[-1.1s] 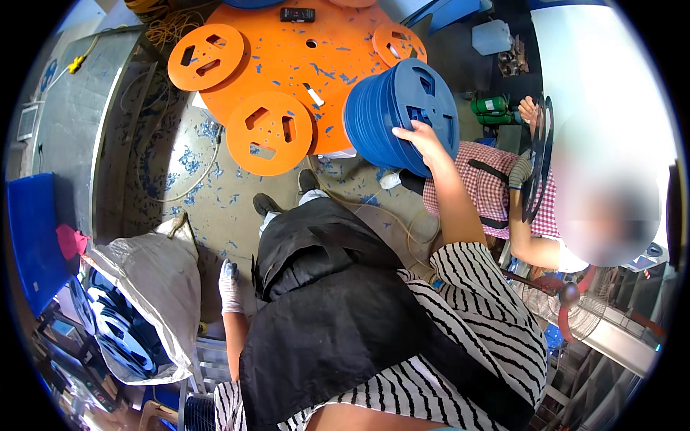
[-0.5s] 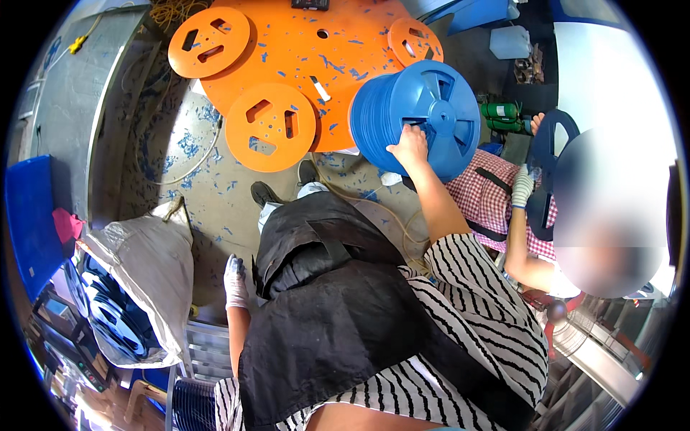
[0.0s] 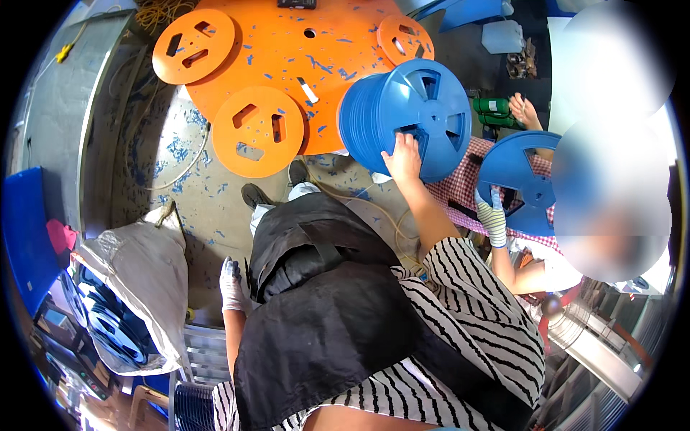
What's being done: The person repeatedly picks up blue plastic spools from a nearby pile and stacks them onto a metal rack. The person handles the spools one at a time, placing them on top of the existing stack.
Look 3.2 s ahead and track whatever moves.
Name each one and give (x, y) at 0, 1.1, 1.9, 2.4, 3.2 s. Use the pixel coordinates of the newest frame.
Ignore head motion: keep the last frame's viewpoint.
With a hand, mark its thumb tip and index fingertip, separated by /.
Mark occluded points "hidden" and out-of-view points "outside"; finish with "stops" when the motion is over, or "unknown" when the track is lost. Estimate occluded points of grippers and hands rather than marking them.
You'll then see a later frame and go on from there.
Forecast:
stack of blue plastic spools: (405, 120) (412, 134) (410, 125) (413, 130) (421, 226)
left hand: (230, 263)/(230, 257) (233, 268)/(231, 262) (246, 264)/(244, 258) (270, 267)/(266, 261) (284, 278)/(287, 274)
right hand: (385, 152)/(398, 134) (385, 174)/(390, 159) (369, 173)/(370, 150) (372, 181)/(375, 162) (433, 256)/(422, 231)

